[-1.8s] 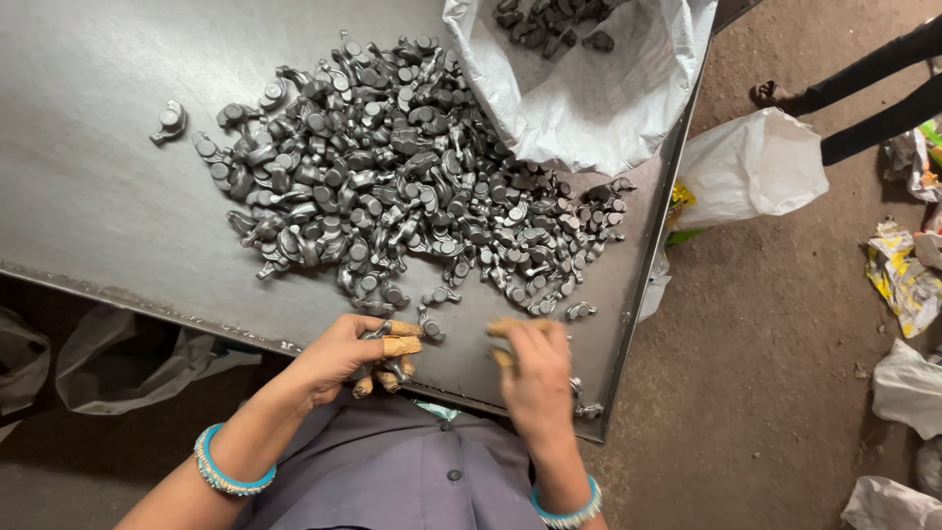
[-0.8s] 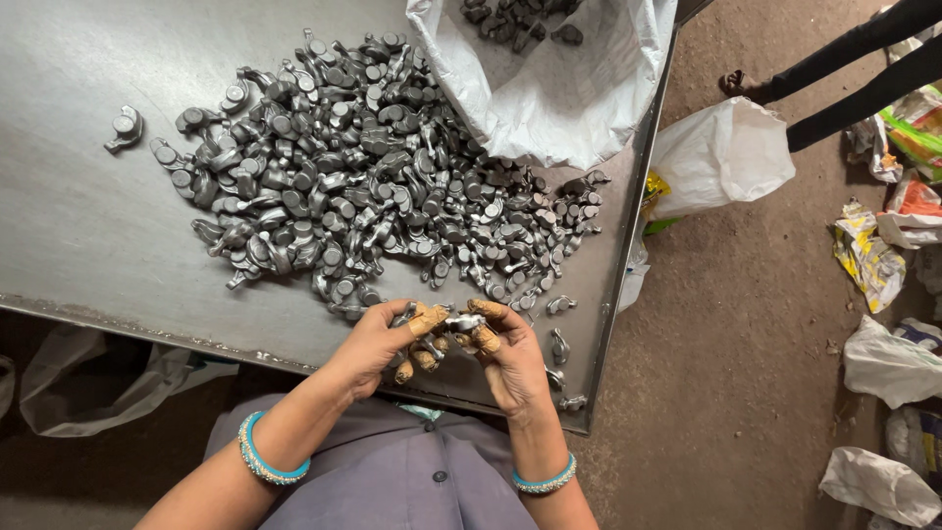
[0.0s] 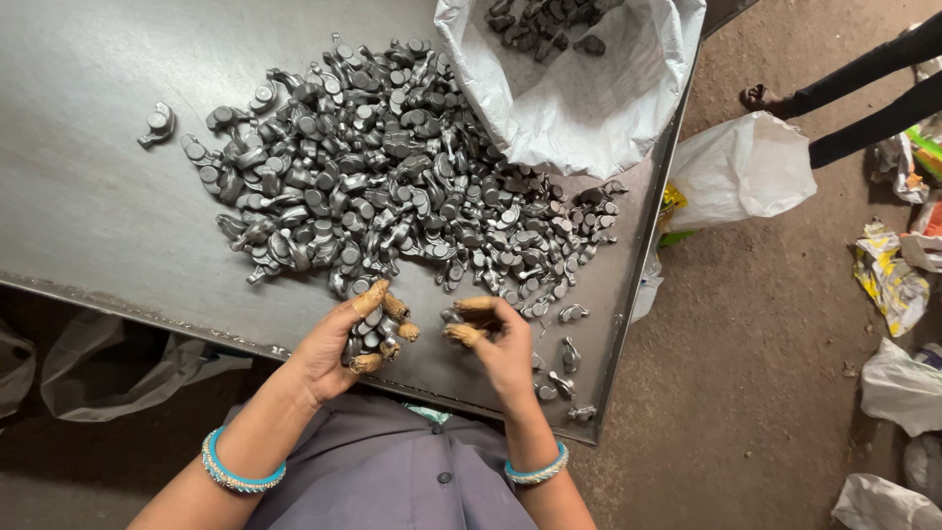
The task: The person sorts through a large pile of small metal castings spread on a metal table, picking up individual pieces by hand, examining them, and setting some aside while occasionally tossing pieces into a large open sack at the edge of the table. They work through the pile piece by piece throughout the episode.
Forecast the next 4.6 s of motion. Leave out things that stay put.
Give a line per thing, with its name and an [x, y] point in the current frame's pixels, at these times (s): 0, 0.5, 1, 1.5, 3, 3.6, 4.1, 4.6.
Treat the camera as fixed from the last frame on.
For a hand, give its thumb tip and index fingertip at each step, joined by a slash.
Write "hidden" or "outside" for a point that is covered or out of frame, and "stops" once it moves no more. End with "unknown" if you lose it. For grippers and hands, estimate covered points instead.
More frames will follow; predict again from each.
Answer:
handful of small metal castings: [371, 334] [412, 345] [417, 344] [547, 103] hidden hidden hidden hidden
small metal casting: [453, 315] [454, 336] [434, 335] hidden hidden hidden hidden hidden
small metal casting: hidden hidden hidden hidden hidden [447, 288] [473, 319] [465, 332]
left hand: [379, 284]/[400, 305] [423, 309]/[439, 314] [419, 303]/[437, 306] [515, 31]/[555, 44] [449, 301]/[464, 288] [372, 326]/[357, 289] [428, 338]/[436, 299] [448, 324]/[455, 320]
right hand: [453, 326]/[463, 303] [464, 342]/[467, 321] [460, 354]/[460, 326] [434, 294]/[463, 259] [476, 336]/[471, 320] [448, 291]/[450, 274] [492, 322]/[496, 303] [483, 325]/[478, 314]

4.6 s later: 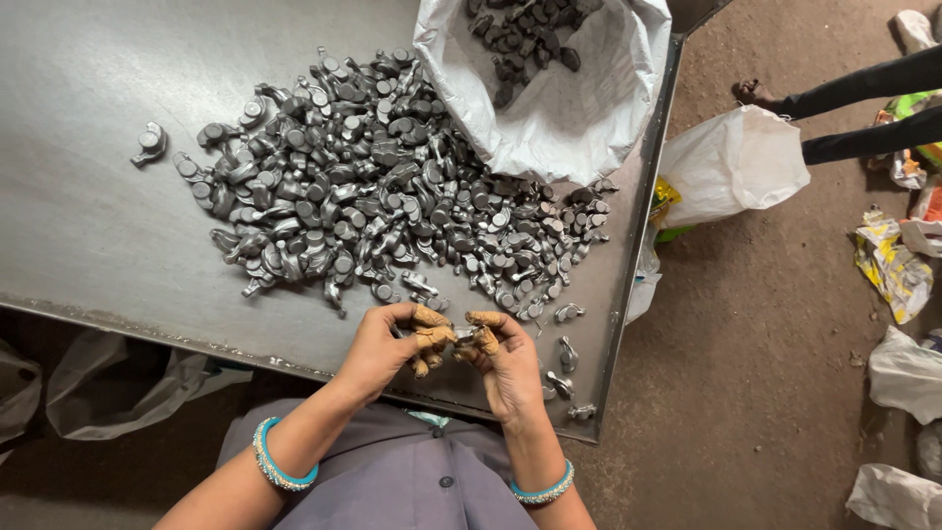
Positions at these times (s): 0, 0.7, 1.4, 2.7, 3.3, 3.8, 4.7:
small metal casting: hidden [433, 305] [488, 331] hidden hidden hidden hidden
small metal casting: hidden hidden hidden [450, 289] [446, 295] [471, 305] hidden
handful of small metal castings: hidden [379, 350] [413, 350] [409, 340] [357, 335] [399, 339] [380, 318]
left hand: [446, 329]/[453, 324] [413, 326]/[410, 312] [443, 307]/[452, 305] [436, 293]/[457, 296] [380, 313]/[388, 287] [424, 297]/[439, 302] [377, 256]/[413, 279]
right hand: [481, 328]/[476, 318] [441, 315]/[449, 286] [500, 328]/[486, 314] [499, 324]/[488, 309] [446, 303]/[454, 277] [485, 312]/[475, 298] [484, 305]/[474, 293]

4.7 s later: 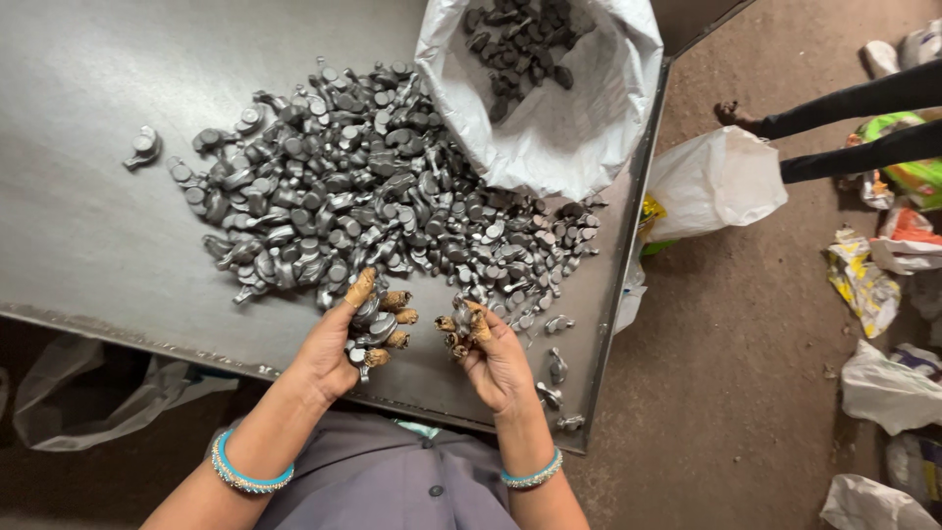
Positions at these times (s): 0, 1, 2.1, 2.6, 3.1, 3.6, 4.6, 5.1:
small metal casting: hidden hidden hidden hidden [430, 320] [462, 333] hidden hidden
left hand: [369, 265]/[404, 289] [419, 258]/[421, 223] [449, 317]/[441, 325] [437, 316]/[434, 310] [403, 305]/[407, 277] [436, 349]/[440, 306] [433, 309]/[440, 306] [449, 296]/[442, 286]
right hand: [474, 315]/[464, 303] [440, 286]/[441, 261] [472, 331]/[459, 336] [461, 354]/[469, 344] [442, 350]/[462, 325] [477, 337]/[490, 314] [461, 341]/[469, 321] [530, 381]/[518, 360]

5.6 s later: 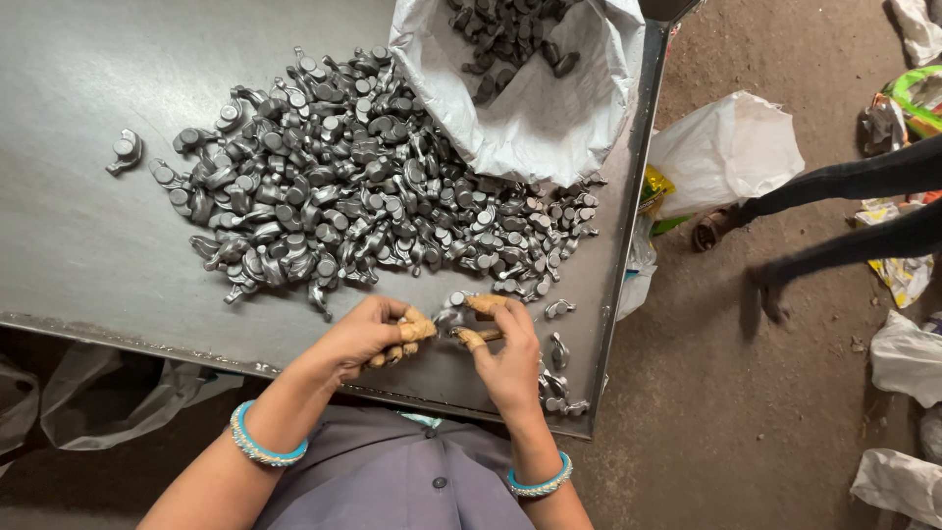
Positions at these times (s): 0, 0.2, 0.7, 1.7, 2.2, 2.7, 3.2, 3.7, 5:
small metal casting: [449, 317] [442, 329] [446, 341] hidden hidden hidden hidden hidden hidden
small metal casting: hidden hidden hidden hidden hidden [449, 312] [477, 323] [513, 364] hidden
handful of small metal castings: hidden hidden [401, 345] [385, 320] [405, 330] [382, 327] [415, 343] [402, 298] [393, 331]
left hand: [440, 323]/[442, 330] [434, 322]/[446, 332] [430, 293]/[443, 329] [430, 326]/[428, 307] [450, 333]/[445, 330] [399, 276]/[413, 297] [435, 298]/[454, 308] [429, 298]/[432, 264] [403, 284]/[425, 288]
right hand: [465, 337]/[471, 303] [462, 334]/[457, 309] [465, 351]/[464, 326] [454, 330]/[457, 313] [479, 331]/[476, 317] [450, 317]/[452, 300] [498, 324]/[503, 304] [521, 358]/[511, 343] [450, 340]/[469, 308]

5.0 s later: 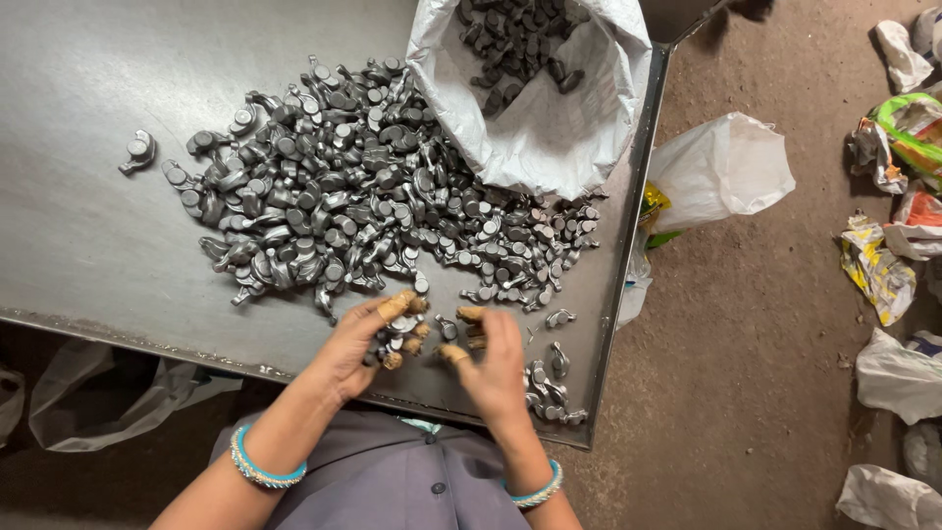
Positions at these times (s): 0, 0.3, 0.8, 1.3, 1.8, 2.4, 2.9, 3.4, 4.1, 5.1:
handful of small metal castings: [395, 337] [391, 331] [431, 336] hidden hidden hidden hidden hidden hidden hidden
small metal casting: hidden hidden [476, 301] [461, 321] [476, 329] hidden hidden hidden hidden hidden
left hand: [406, 290]/[427, 295] [399, 287]/[418, 289] [442, 287]/[468, 303] [500, 116]/[499, 91] [432, 306]/[439, 288] [376, 284]/[365, 235] [404, 308]/[401, 275] [445, 344]/[449, 328] [445, 348]/[447, 345] [429, 292]/[449, 314]
right hand: [450, 347]/[469, 315] [470, 337]/[474, 311] [494, 317]/[498, 291] [464, 335]/[476, 317] [486, 327]/[468, 314] [406, 287]/[416, 260] [473, 335]/[483, 311] [480, 340]/[479, 319] [455, 370]/[463, 343] [466, 319]/[462, 306]

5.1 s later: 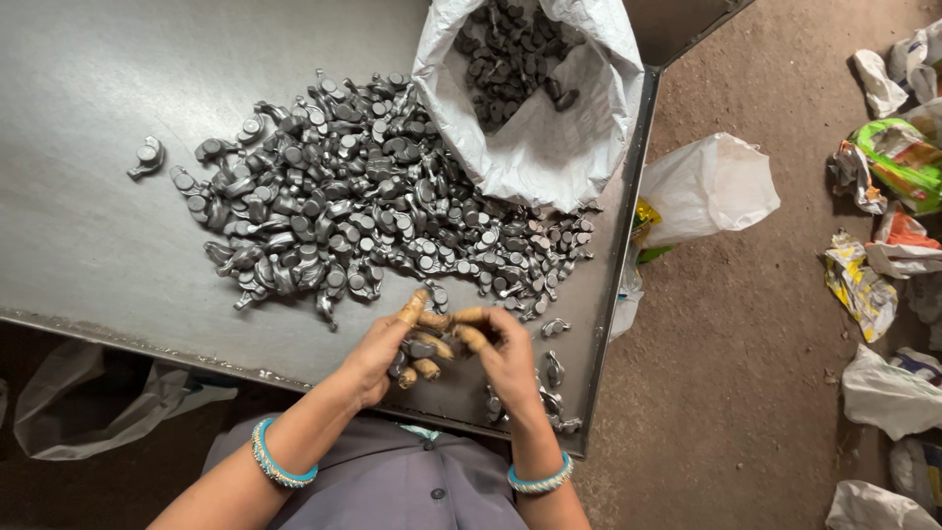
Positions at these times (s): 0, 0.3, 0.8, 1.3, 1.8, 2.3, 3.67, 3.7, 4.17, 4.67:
handful of small metal castings: [414, 353] [385, 326] [399, 335] [382, 335] [396, 332] hidden hidden hidden hidden hidden
small metal casting: hidden [431, 315] [470, 333] hidden hidden hidden hidden hidden hidden hidden
small metal casting: hidden hidden [444, 315] [445, 315] [481, 316] [560, 140] hidden hidden hidden hidden
left hand: [426, 300]/[446, 323] [418, 313]/[424, 301] [436, 325]/[443, 304] [391, 280]/[414, 306] [409, 280]/[431, 304] [542, 133]/[515, 78] [422, 285]/[420, 247] [420, 281]/[418, 239] [421, 303]/[425, 269] [445, 283]/[443, 259]
right hand: [462, 328]/[458, 315] [451, 320]/[437, 291] [479, 339]/[487, 317] [433, 327]/[450, 295] [493, 310]/[476, 299] [524, 221]/[540, 195] [434, 296]/[456, 265] [433, 295]/[454, 263] [493, 318]/[480, 304] [503, 300]/[491, 288]

